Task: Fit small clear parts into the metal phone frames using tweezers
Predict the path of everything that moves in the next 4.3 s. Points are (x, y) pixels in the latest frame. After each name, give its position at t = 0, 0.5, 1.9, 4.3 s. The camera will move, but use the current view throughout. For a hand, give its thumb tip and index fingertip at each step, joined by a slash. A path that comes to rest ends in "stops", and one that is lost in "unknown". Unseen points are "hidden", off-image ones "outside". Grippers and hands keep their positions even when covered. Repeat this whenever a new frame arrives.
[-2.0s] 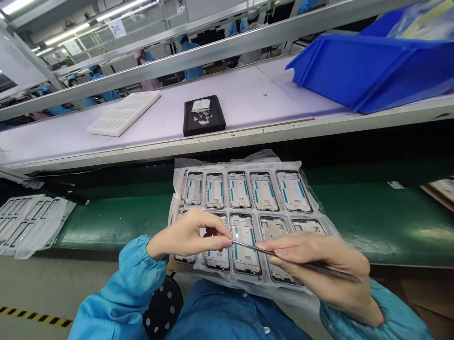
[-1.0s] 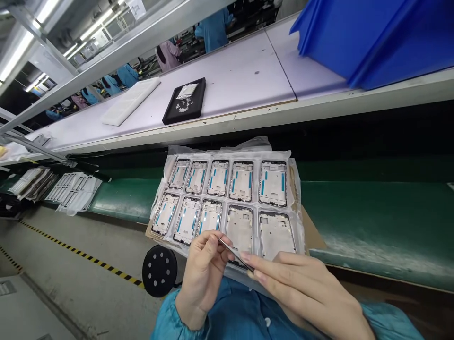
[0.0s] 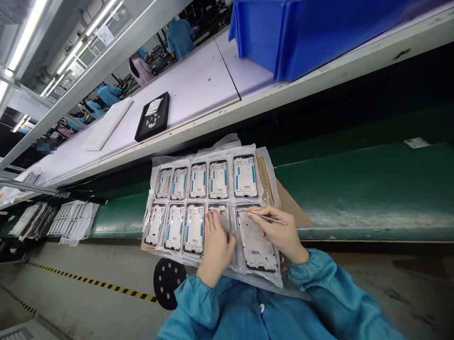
metal tweezers: (267, 217) (255, 209) (237, 214) hidden
left hand: (229, 236)/(216, 212) (209, 228)/(212, 215) (218, 224)/(219, 210) (109, 175)/(122, 173)
right hand: (249, 212)/(253, 220) (237, 205)/(241, 212) (227, 212)/(228, 218) unknown

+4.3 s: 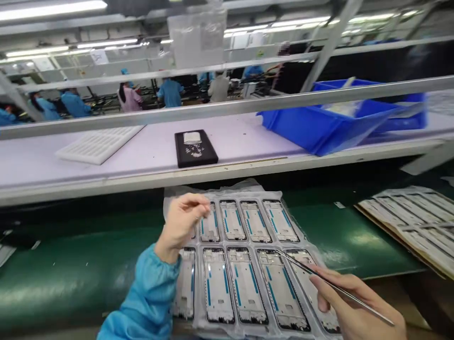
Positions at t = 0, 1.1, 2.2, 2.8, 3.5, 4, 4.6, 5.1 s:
metal tweezers: hidden outside outside outside (335, 268) (334, 269) (337, 273) (371, 257)
metal phone frame with blue strips: (316, 288) (316, 288) (321, 297) (334, 299) (354, 305) stops
left hand: (211, 206)/(207, 204) outside (313, 296)/(289, 260) (302, 287)/(281, 256) (294, 278)/(284, 257) (295, 281)/(287, 262) (294, 281)/(289, 261) (288, 272)/(281, 253)

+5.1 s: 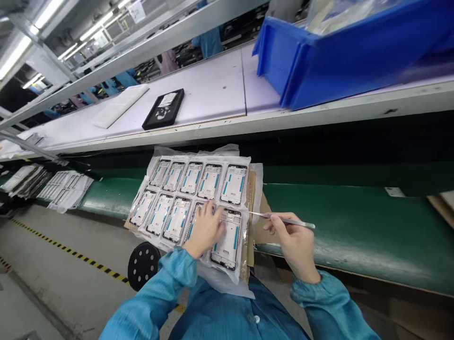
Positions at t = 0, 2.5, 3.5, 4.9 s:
metal tweezers: (282, 219) (275, 239) (259, 236) (265, 241)
clear plastic tray of phone frames: (190, 199) (185, 205) (182, 206) (181, 205)
metal phone frame with blue strips: (194, 226) (205, 230) (202, 234) (203, 234)
metal phone frame with blue strips: (227, 239) (202, 222) (208, 229) (210, 229)
left hand: (216, 219)/(219, 206) (143, 204)/(149, 199) (144, 201)/(146, 199) (144, 194)/(147, 197)
right hand: (273, 215)/(267, 218) (253, 232)/(265, 241) (242, 236)/(255, 242) (243, 236)/(259, 232)

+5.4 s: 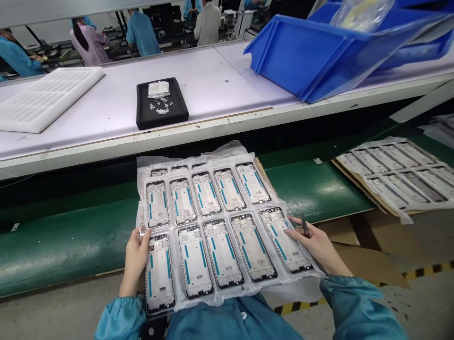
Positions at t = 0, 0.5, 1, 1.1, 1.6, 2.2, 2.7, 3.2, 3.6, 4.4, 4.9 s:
metal tweezers: (304, 227) (306, 226) (306, 226) (306, 226) (304, 226) (304, 226) (317, 239) (359, 254) outside hidden hidden
clear plastic tray of phone frames: (214, 222) (216, 223) (215, 222) (216, 221) (215, 221) (214, 221) (216, 226) (231, 234) (320, 256) outside outside
metal phone frame with blue strips: (253, 247) (253, 247) (253, 247) (253, 247) (252, 247) (251, 247) (257, 255) (279, 273) (400, 324) outside outside
metal phone frame with blue strips: (286, 240) (286, 241) (284, 241) (284, 241) (285, 242) (286, 241) (299, 250) (335, 273) outside hidden hidden
left hand: (152, 227)/(148, 229) (149, 230)/(141, 225) (140, 234)/(142, 226) (140, 234)/(142, 226) (140, 234)/(143, 227) (139, 233)/(141, 226) (143, 234)/(140, 227) (151, 238)/(142, 226) (222, 242)/(194, 219) outside/(405, 207) (382, 258)/(329, 218)
right hand: (285, 230)/(285, 220) (286, 230)/(287, 221) (286, 231)/(288, 222) (286, 231)/(288, 221) (285, 231)/(288, 223) (285, 231)/(286, 223) (294, 237)/(300, 239) (331, 257)/(335, 251) outside outside unknown

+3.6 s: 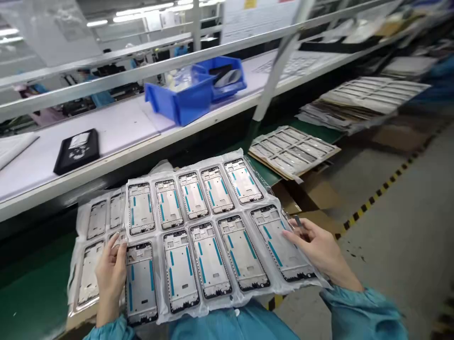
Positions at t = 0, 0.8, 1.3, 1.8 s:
metal tweezers: (298, 224) outside outside outside
clear plastic tray of phone frames: (202, 227) (364, 224) (320, 255) (71, 290)
metal phone frame with blue strips: (243, 252) (435, 286) outside outside
metal phone frame with blue strips: (282, 244) outside outside outside
left hand: (127, 241)/(119, 234) (277, 185)/(256, 177) (225, 213)/(213, 199) outside/(24, 241)
right hand: (283, 232)/(286, 228) outside outside outside

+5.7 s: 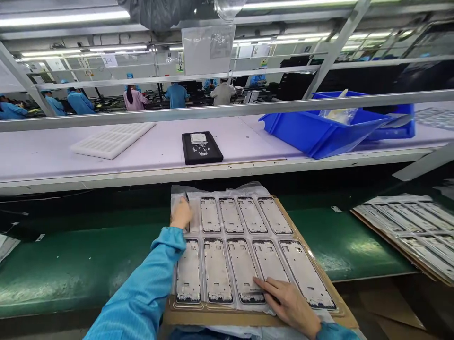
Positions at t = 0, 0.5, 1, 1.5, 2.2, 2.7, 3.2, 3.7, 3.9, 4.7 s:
metal tweezers: (261, 292) (263, 287) (261, 289) (265, 287) (264, 288) (278, 288) (341, 257) (308, 261) (297, 255) (298, 259)
left hand: (190, 208)/(184, 199) (178, 191)/(184, 186) (203, 153)/(203, 155) (202, 150)/(202, 153) (194, 150)/(198, 155) (194, 217)/(192, 223) (235, 240)/(233, 245) (242, 259)/(252, 252) (238, 256)/(248, 250) (243, 253)/(234, 257)
right hand: (268, 291)/(251, 282) (266, 290)/(252, 281) (268, 291)/(254, 281) (270, 290)/(255, 281) (276, 289)/(260, 281) (282, 288)/(267, 281) (329, 258)/(299, 251) (280, 266)/(288, 270) (273, 259)/(279, 263) (272, 264)/(279, 264)

